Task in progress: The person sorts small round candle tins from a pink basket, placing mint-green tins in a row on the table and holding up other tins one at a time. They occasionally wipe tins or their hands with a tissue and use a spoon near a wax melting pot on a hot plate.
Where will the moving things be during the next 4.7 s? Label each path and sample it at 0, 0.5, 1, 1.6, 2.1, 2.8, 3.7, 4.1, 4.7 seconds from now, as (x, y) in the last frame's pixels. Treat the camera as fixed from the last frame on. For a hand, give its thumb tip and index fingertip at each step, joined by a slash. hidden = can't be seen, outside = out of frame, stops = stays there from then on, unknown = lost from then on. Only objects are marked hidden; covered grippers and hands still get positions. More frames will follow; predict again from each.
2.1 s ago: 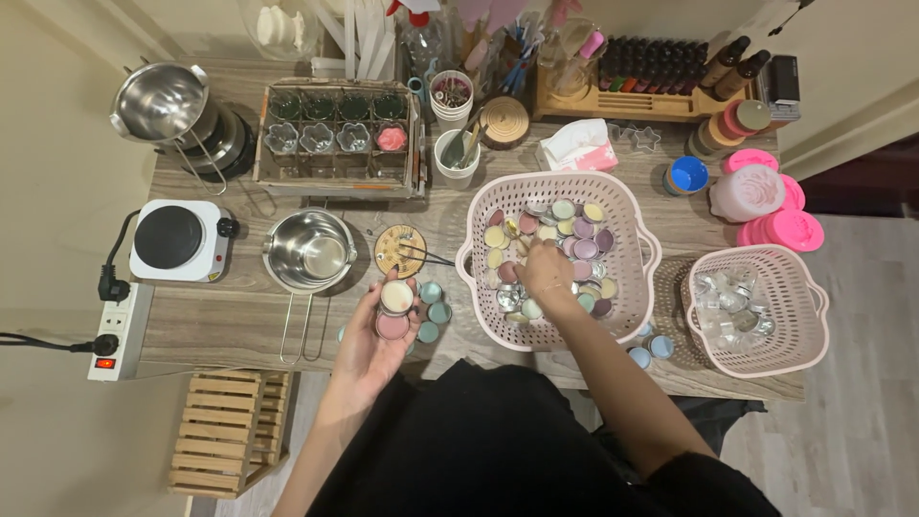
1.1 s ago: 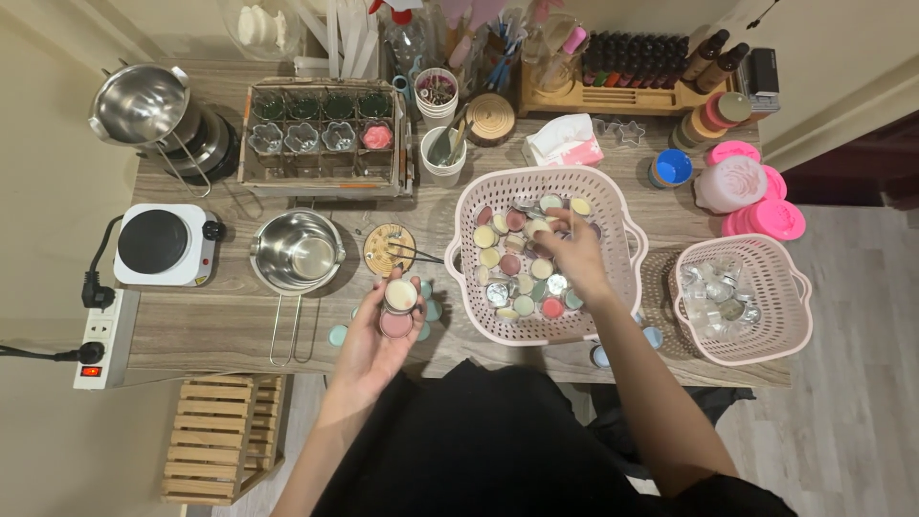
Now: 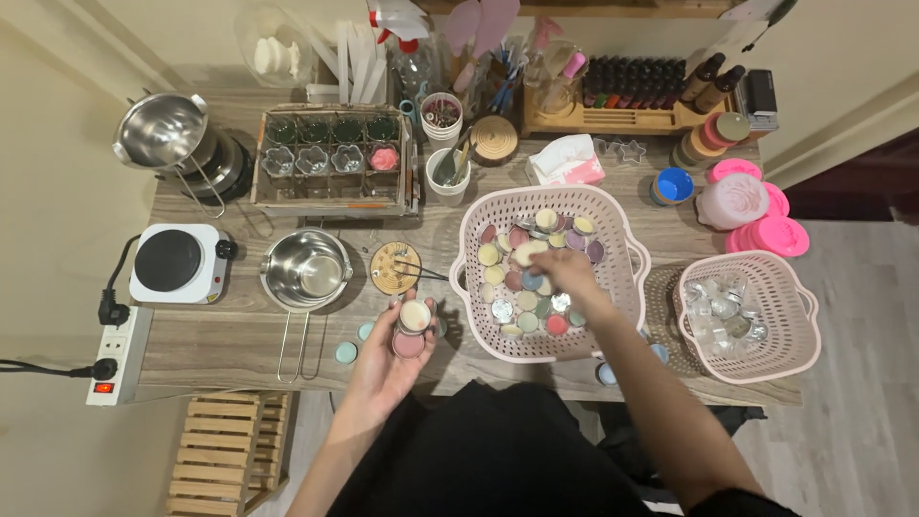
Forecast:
stack of cream and pink candle tins: (412, 326) (411, 329) (402, 320) (464, 262) (398, 274) (389, 277) (339, 309) (365, 298) (374, 291)
blue candle tin: hidden hidden (623, 288) (617, 368) (607, 377) stops
mint-green candle tin: hidden hidden hidden hidden hidden (581, 304) (554, 287) (577, 278) (557, 284)
left hand: (395, 308)/(413, 295) (393, 308)/(413, 296) (390, 300)/(409, 287) (455, 234)/(473, 232) (383, 250)/(403, 243) (372, 254)/(391, 245) (312, 289)/(333, 273) (341, 278)/(360, 265) (352, 268)/(371, 255)
right hand: (535, 262)/(531, 266) (524, 279)/(536, 275) (634, 297)/(629, 295) (608, 375)/(620, 381) (546, 299)/(561, 305) (591, 303)/(590, 307) (562, 281)/(569, 284) (584, 276)/(588, 279) (562, 286)/(561, 275)

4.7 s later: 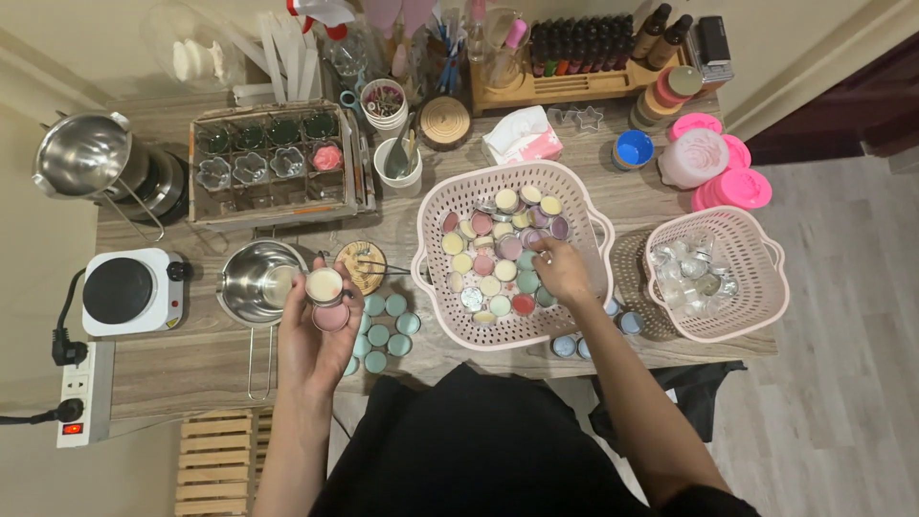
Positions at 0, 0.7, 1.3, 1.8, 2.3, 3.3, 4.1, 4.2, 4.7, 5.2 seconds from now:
stack of cream and pink candle tins: (327, 297) (337, 299) (352, 294) (339, 313) (352, 316) (409, 283) (434, 278) (433, 277) (396, 275) (399, 280)
small pink basket of empty tins: (715, 273) (715, 273) (715, 273) (715, 273) (715, 273) (705, 267) (650, 207) stops
small gold spoon: hidden hidden hidden hidden (501, 267) hidden (704, 288) (728, 294) hidden hidden
mint-green candle tin: (527, 260) (523, 258) (541, 259) (522, 279) (518, 286) hidden (676, 308) (682, 312) (671, 300) (671, 300)
mint-green candle tin: (544, 296) (544, 296) (544, 296) (544, 296) (544, 296) (544, 296) (544, 296) (544, 296) (598, 293) (661, 290)
left hand: (299, 277)/(320, 261) (310, 277)/(330, 264) (327, 272)/(346, 256) (312, 292)/(331, 278) (328, 295)/(348, 280) (390, 259)/(411, 249) (414, 253)/(435, 244) (414, 252)/(435, 243) (375, 252)/(397, 242) (379, 257)/(399, 245)
right hand: (532, 262)/(530, 250) (516, 269)/(530, 235) (534, 269)/(549, 245) (523, 292)/(524, 265) (519, 301)/(519, 273) (761, 312)/(757, 319) (680, 299)/(701, 307) (694, 299)/(721, 310) (526, 284)/(526, 285) (640, 296)/(655, 282)

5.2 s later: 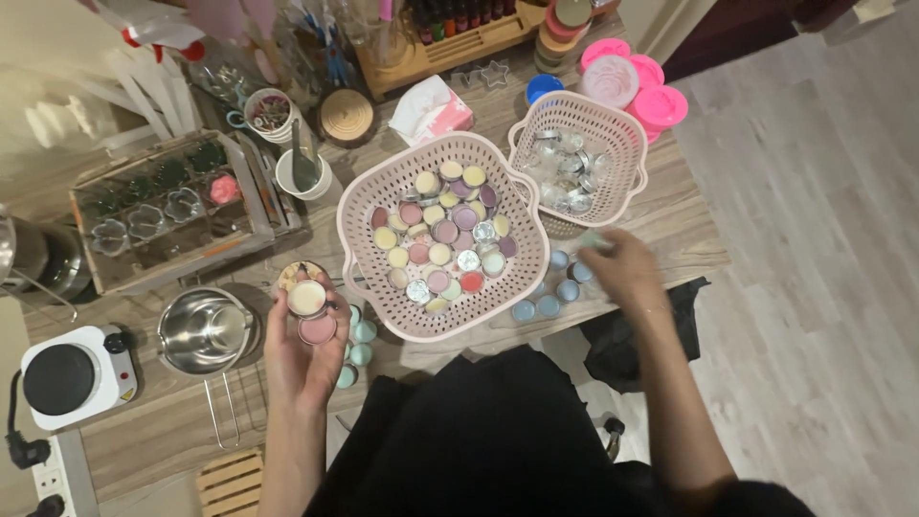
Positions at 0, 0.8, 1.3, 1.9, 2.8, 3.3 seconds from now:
stack of cream and pink candle tins: (312, 310) (289, 326) (289, 335) (301, 320) (238, 362) (172, 408)
small gold spoon: hidden hidden hidden (475, 224) (390, 298) (355, 329)
mint-green candle tin: (593, 240) (595, 262) stops
pale mint candle tin: (451, 289) (445, 284) (441, 281) (469, 251) (408, 257) (379, 348)
left hand: (281, 293)/(302, 274) (258, 311)/(279, 290) (256, 321)/(278, 301) (270, 303)/(294, 284) (197, 355)/(220, 328) (123, 410)/(145, 377)
right hand: (572, 253)/(586, 233) (444, 301)/(451, 286) (445, 290)/(455, 282) (475, 257)/(463, 262) (413, 254)/(405, 266) (371, 344)/(378, 331)

